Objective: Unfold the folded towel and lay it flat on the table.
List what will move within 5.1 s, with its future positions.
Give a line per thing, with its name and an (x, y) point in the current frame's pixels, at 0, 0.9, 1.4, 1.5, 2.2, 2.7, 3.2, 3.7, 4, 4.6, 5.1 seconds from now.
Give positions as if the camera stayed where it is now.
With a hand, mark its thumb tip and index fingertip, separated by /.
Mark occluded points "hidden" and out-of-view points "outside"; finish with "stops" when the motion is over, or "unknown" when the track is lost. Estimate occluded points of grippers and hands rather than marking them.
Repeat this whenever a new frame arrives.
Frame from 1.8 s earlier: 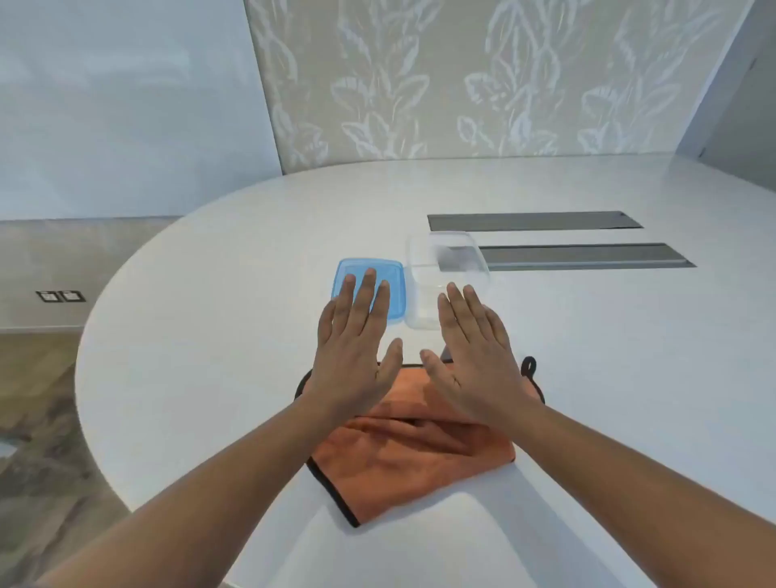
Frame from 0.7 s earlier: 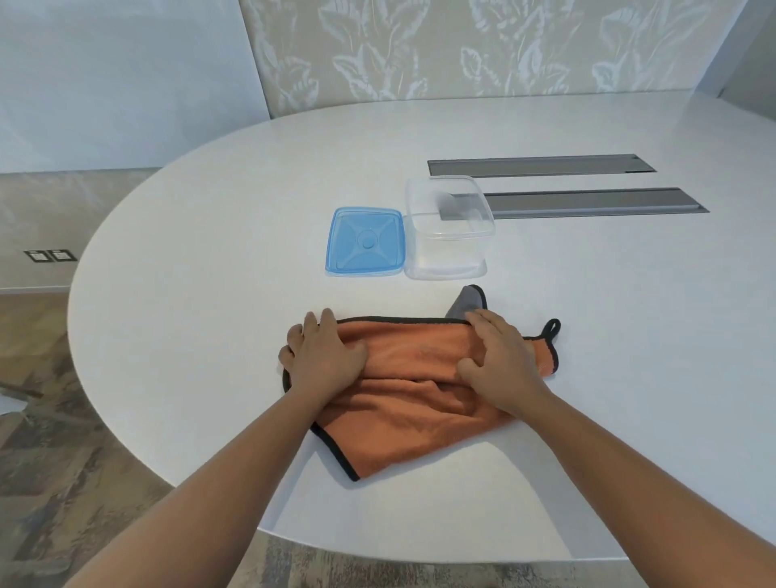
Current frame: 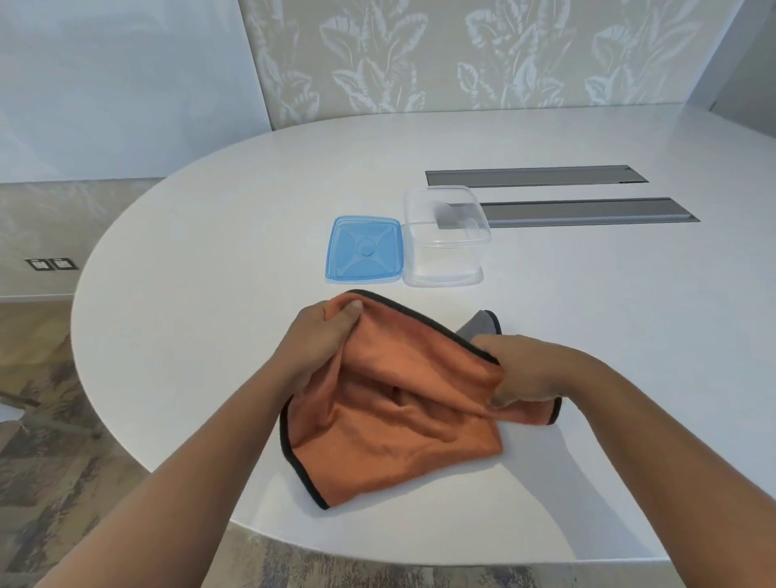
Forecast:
orange and gray towel with black trim: (400, 400) (396, 439) (407, 402) (406, 402) (413, 393) (403, 387) (398, 388) (413, 408) (417, 416) (423, 412) (419, 408)
left hand: (362, 300)/(364, 316) (381, 391)/(396, 376) (357, 318)/(342, 294) (365, 331)/(349, 296) (412, 393)/(408, 341) (472, 465)/(466, 451) (450, 427)/(461, 419) (489, 466)/(472, 435) (421, 380)/(385, 340) (367, 329)/(358, 311) (324, 308)/(318, 302)
right hand: (490, 407)/(482, 374) (465, 393)/(468, 401) (494, 308)/(483, 277) (480, 323)/(479, 307) (480, 360)/(470, 338) (459, 390)/(459, 380) (481, 407)/(478, 411) (456, 392)/(453, 379) (459, 361)/(463, 340) (472, 349)/(494, 361) (475, 346)/(495, 353)

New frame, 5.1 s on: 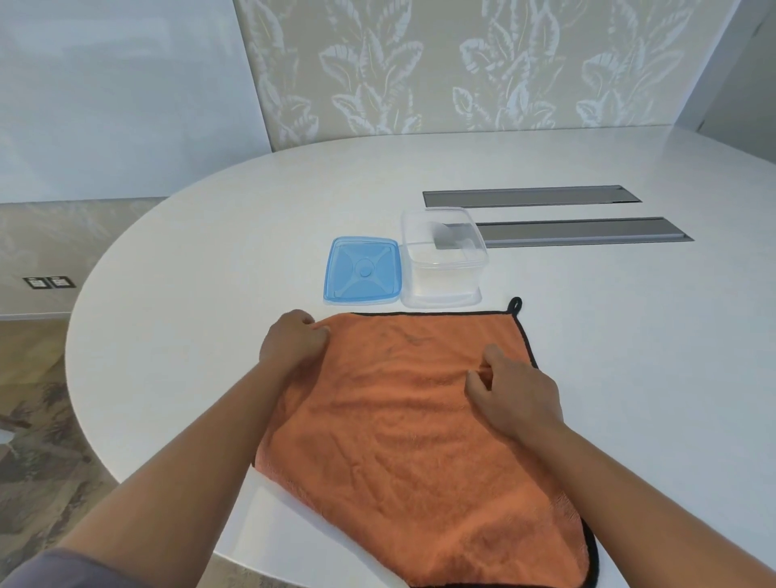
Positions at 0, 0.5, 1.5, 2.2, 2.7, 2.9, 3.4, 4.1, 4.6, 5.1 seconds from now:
orange and gray towel with black trim: (418, 434) (417, 428) (424, 427) (421, 416) (420, 406) (420, 405) (420, 409) (415, 432) stops
left hand: (322, 331)/(316, 324) (317, 339)/(311, 306) (393, 443)/(383, 386) (359, 438)/(364, 444) (396, 475)/(377, 435) (383, 460)/(370, 437) (339, 428)/(331, 435) (444, 495)/(431, 422) (440, 422)/(425, 373) (424, 404)/(401, 349)
right hand: (474, 370)/(494, 376) (476, 364)/(491, 370) (404, 399)/(411, 356) (404, 399)/(410, 357) (404, 400)/(410, 358) (403, 400)/(410, 358) (405, 399)/(412, 356) (421, 384)/(414, 357) (436, 398)/(436, 361) (465, 389)/(471, 383)

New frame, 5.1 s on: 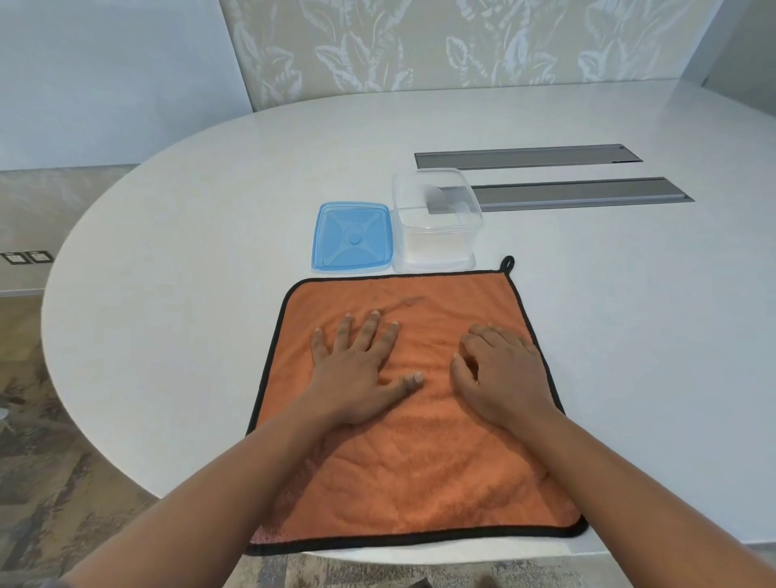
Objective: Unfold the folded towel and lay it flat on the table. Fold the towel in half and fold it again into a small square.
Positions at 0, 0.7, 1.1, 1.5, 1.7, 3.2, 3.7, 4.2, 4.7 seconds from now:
orange and gray towel with black trim: (410, 402) (409, 403) (408, 404) (405, 402) (405, 402) (405, 353) (403, 358) stops
left hand: (417, 373)/(393, 318) (317, 299)/(329, 292) (299, 294)/(301, 270) (303, 300)/(313, 284) (294, 298)/(301, 291) (304, 317)/(312, 297) (305, 341)/(316, 321) (317, 338)/(313, 319) (315, 356)/(312, 328)
right hand: (459, 357)/(464, 350) (490, 299)/(479, 297) (491, 284)/(488, 279) (483, 293)/(476, 280) (497, 290)/(493, 287) (509, 295)/(523, 275) (519, 326)/(511, 295) (515, 324)/(518, 314) (510, 339)/(510, 310)

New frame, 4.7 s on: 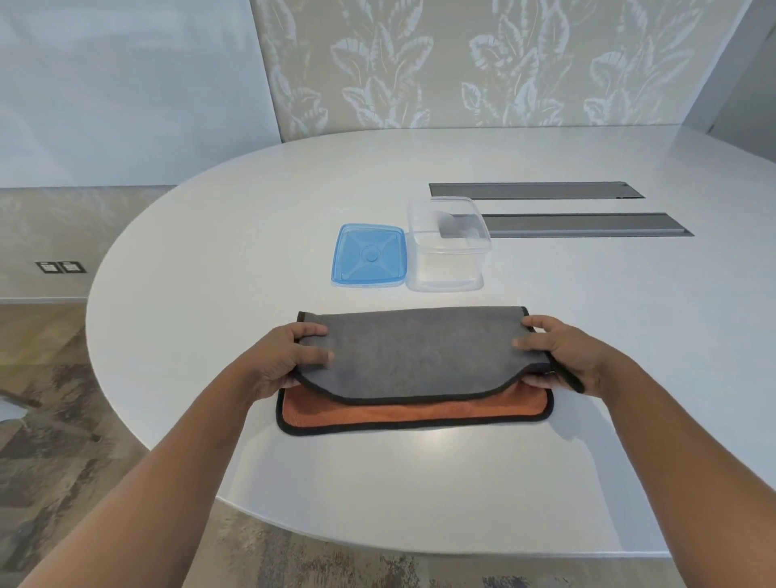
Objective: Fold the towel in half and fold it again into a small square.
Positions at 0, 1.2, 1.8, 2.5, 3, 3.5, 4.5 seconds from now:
orange and gray towel with black trim: (415, 367) (412, 350) (409, 354) (405, 353) (414, 345) stops
left hand: (332, 358)/(331, 334) (330, 334)/(319, 306) (330, 351)/(315, 317) (313, 336)/(292, 315) (296, 328)/(290, 339) (293, 352)/(311, 324) (394, 349)/(381, 312)
right hand: (514, 352)/(515, 326) (516, 348)/(515, 320) (513, 376)/(509, 337) (458, 372)/(468, 332) (438, 358)/(447, 326) (437, 360)/(446, 327) (428, 349)/(445, 327)

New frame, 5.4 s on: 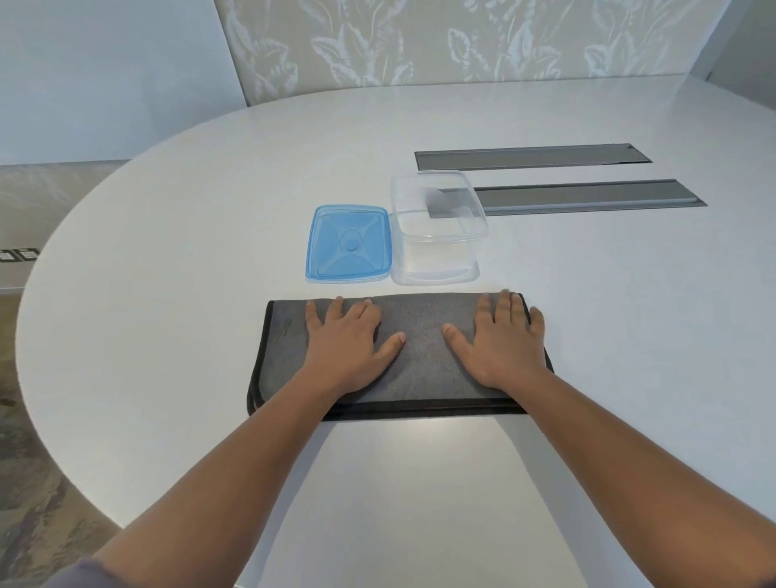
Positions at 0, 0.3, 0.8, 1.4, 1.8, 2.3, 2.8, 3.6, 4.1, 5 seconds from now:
orange and gray towel with black trim: (400, 354) (401, 353) (402, 354) (399, 354) (403, 355) (405, 353) (394, 348) (454, 355) stops
left hand: (402, 332)/(376, 320) (420, 341)/(423, 304) (408, 363)/(389, 301) (312, 329)/(290, 312) (307, 328)/(269, 326) (298, 324)/(288, 323) (292, 281)/(263, 235) (459, 346)/(444, 304) (471, 350)/(453, 312) (467, 354)/(466, 307)
right hand: (450, 323)/(487, 294) (437, 327)/(440, 296) (440, 334)/(463, 294) (479, 325)/(493, 315) (393, 319)/(407, 278) (383, 316)/(390, 284) (373, 308)/(371, 285) (498, 315)/(474, 319) (509, 332)/(496, 311) (442, 319)/(445, 296)

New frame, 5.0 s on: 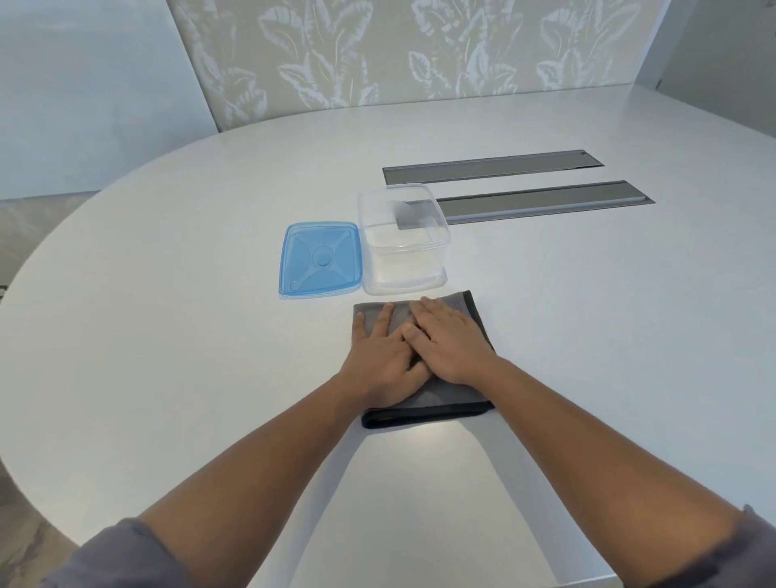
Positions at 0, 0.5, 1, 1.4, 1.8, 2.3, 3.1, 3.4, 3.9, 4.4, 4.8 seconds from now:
orange and gray towel with black trim: (422, 359) (420, 360) (420, 358) (405, 359) (394, 359) (393, 360) (414, 365) stops
left hand: (435, 356)/(433, 311) (430, 391)/(413, 323) (375, 340)/(354, 312) (387, 360)/(364, 317) (364, 370)/(350, 313) (382, 330)/(395, 297) (414, 336)/(416, 305) (430, 352)/(423, 308) (462, 360)/(429, 303) (450, 335)/(425, 298) (430, 344)/(416, 306)
right hand: (410, 325)/(413, 303) (436, 329)/(448, 319) (428, 340)/(452, 307) (413, 342)/(437, 303) (351, 318)/(375, 291) (382, 314)/(361, 317) (421, 299)/(387, 313) (428, 311)/(419, 318) (450, 319)/(436, 316) (447, 327)/(445, 330) (404, 332)/(403, 318)

